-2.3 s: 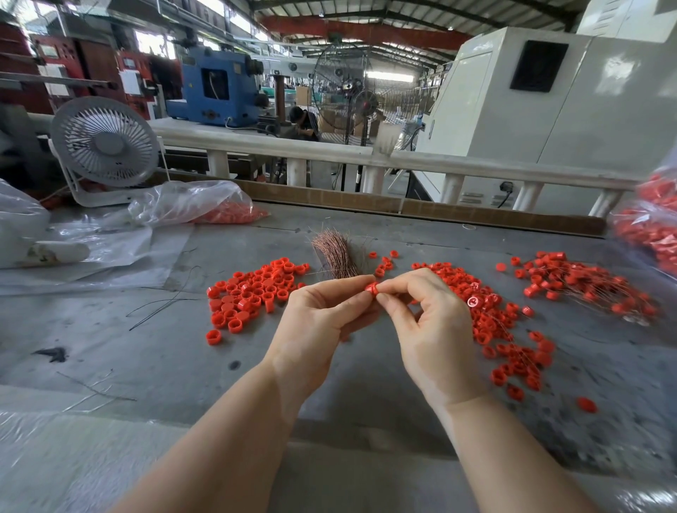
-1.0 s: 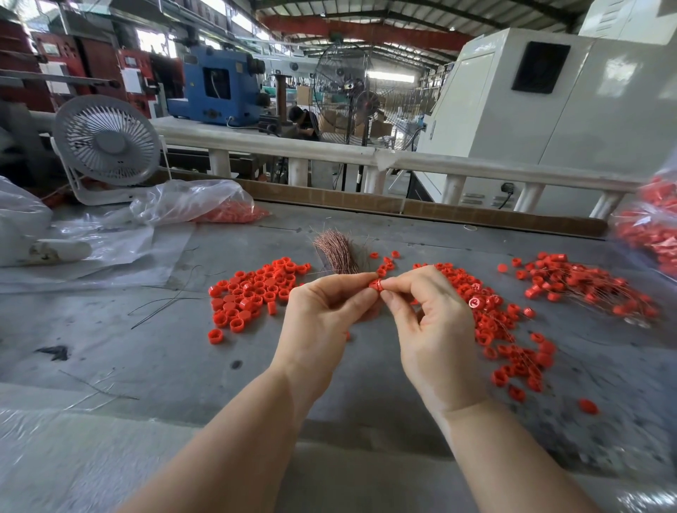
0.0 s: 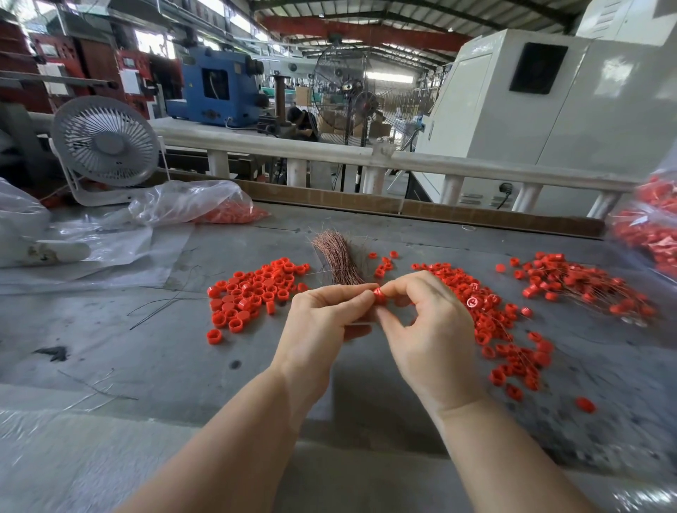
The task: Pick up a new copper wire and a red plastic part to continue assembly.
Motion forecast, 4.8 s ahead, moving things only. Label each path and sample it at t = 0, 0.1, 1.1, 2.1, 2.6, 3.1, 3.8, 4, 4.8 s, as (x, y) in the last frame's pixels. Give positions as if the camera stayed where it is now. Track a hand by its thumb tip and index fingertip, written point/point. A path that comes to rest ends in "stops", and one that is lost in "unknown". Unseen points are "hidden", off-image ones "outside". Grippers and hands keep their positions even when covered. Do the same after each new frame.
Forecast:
thin copper wire: (358, 324) (358, 323) (360, 325) hidden hidden hidden (383, 294) (382, 294) hidden
left hand: (371, 296)/(384, 288) (367, 292)/(384, 289) (380, 283)/(387, 292) (375, 294)/(387, 290) (386, 297)/(396, 290) (369, 296)/(381, 285) stops
right hand: (377, 301)/(382, 295) (378, 298)/(381, 294) (376, 298)/(381, 297) (376, 295)/(381, 295) (385, 301)/(387, 301) (383, 295)/(372, 287) (385, 294)/(374, 281) (384, 293)/(373, 285) (380, 293)/(371, 291)

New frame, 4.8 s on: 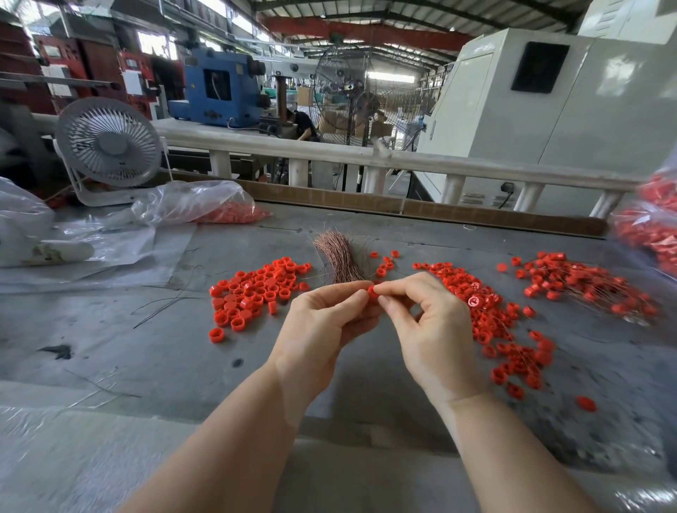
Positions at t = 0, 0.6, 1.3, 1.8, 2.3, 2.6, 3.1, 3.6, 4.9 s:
red plastic cap: (371, 293) (370, 292) (370, 289) (369, 290) (370, 294) (368, 296) (342, 291) (344, 291) (358, 290)
red plastic insert: hidden hidden hidden (373, 290) (374, 295) (378, 294) (360, 344) stops
left hand: (366, 295)/(379, 286) (368, 298)/(376, 286) (368, 296)/(376, 285) (372, 302)/(377, 290) (371, 303)/(376, 292) (368, 302)/(373, 291) (341, 291)/(341, 285) (343, 291)/(346, 285) (357, 293)/(364, 285)
right hand: (381, 293)/(372, 291) (379, 294)/(370, 291) (377, 293)/(371, 291) (376, 294)/(373, 296) (375, 297)/(373, 299) (381, 291)/(379, 297) (366, 337)/(359, 337) (378, 324)/(372, 318) (391, 305)/(392, 311)

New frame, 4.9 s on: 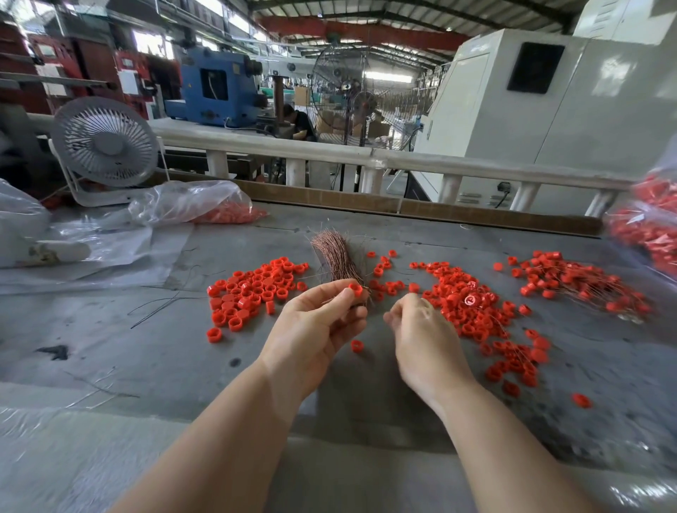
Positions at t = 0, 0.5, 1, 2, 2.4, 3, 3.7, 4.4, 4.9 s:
right hand: (389, 304)/(389, 309) (382, 290)/(373, 288) (383, 294)/(373, 295) (387, 287)/(378, 286) (389, 287)/(380, 285) (388, 289)/(379, 288) (381, 291)/(372, 290) stops

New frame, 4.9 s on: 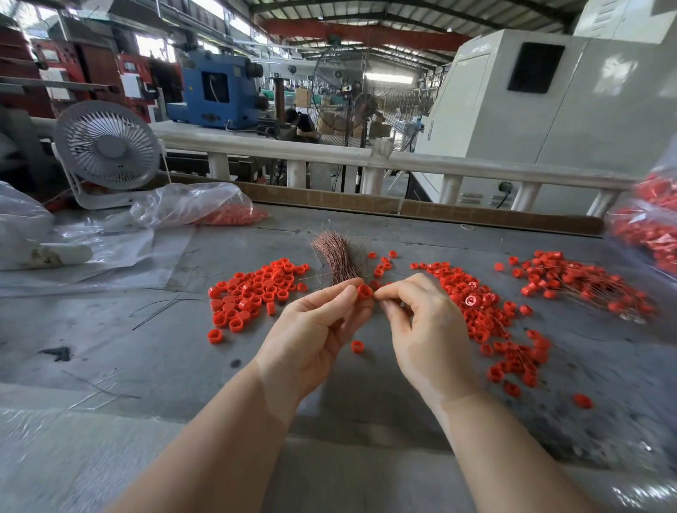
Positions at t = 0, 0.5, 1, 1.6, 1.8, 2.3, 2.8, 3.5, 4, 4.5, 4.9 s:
red plastic cap: (364, 291) (360, 289) (357, 288) (361, 272) (365, 273) (365, 282) (371, 285) (372, 288) (373, 287) (364, 278) (361, 276)
thin copper wire: (373, 297) (372, 295) (371, 295) (373, 277) (377, 279) (376, 289) (381, 291) (382, 291) (383, 288) (380, 281) (377, 285)
left hand: (356, 295)/(369, 284) (350, 288)/(361, 280) (351, 290)/(365, 282) (353, 273)/(363, 265) (360, 274)/(368, 265) (357, 284)/(368, 275) (363, 294)/(379, 279) (368, 297)/(378, 281) (371, 300)/(384, 280) (362, 292)/(373, 272) (361, 290)/(372, 270)
right hand: (382, 296)/(373, 295) (381, 298)/(371, 296) (380, 299)/(369, 297) (382, 273)/(373, 275) (387, 281)/(377, 279) (379, 289)/(374, 289) (383, 293)/(377, 291) (382, 293)/(375, 293) (382, 289)/(375, 287) (385, 281)/(381, 278) (377, 292)/(372, 286)

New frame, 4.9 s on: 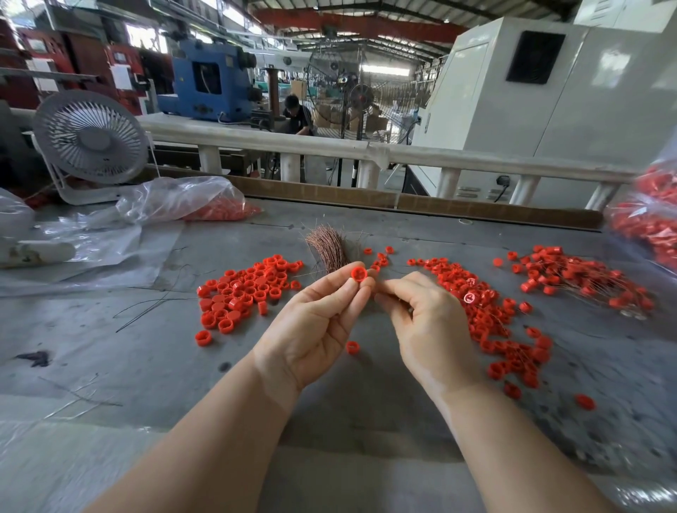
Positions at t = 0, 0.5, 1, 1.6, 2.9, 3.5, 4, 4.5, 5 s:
red plastic cap: (358, 273) (341, 269) (344, 273) (364, 280) (370, 282) stops
red plastic insert: (351, 347) (351, 347) (351, 347) (374, 280) stops
thin copper wire: (374, 282) (362, 283) (371, 300) (382, 323) (381, 318) (379, 323) stops
left hand: (357, 287)/(369, 267) (343, 278)/(347, 263) (342, 281)/(348, 265) (361, 290)/(373, 274) (369, 291)/(382, 276) stops
right hand: (375, 290)/(369, 283) (375, 300)/(373, 274) (343, 336)/(347, 337) (382, 280)/(378, 282) (387, 283)/(380, 284) stops

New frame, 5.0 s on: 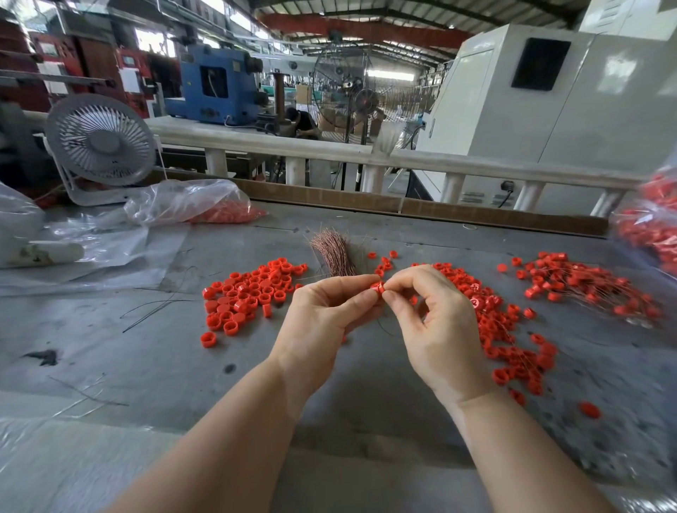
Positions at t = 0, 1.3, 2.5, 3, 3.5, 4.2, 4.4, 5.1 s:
red plastic cap: (377, 288) (376, 292) (377, 292) (374, 289) (385, 297) (389, 297) (388, 296) (385, 292)
red plastic insert: (381, 288) (379, 292) (380, 292) (375, 289) (387, 297) (390, 297) (390, 296) (387, 292)
thin copper wire: (385, 330) (387, 334) (387, 332) (358, 324) (363, 329) (365, 334) (363, 329) (361, 329)
left hand: (378, 296)/(386, 282) (376, 300)/(386, 289) (377, 299)/(390, 291) (374, 296)/(388, 289) (375, 294)/(394, 292) (376, 291)/(398, 300) (378, 295)/(395, 293) (374, 297)/(394, 290)
right hand: (387, 288)/(384, 294) (385, 290)/(382, 297) (388, 290)/(383, 298) (377, 301)/(377, 296) (385, 300)/(391, 302) (385, 299)/(395, 303) (386, 300)/(393, 303) (382, 296)/(387, 297)

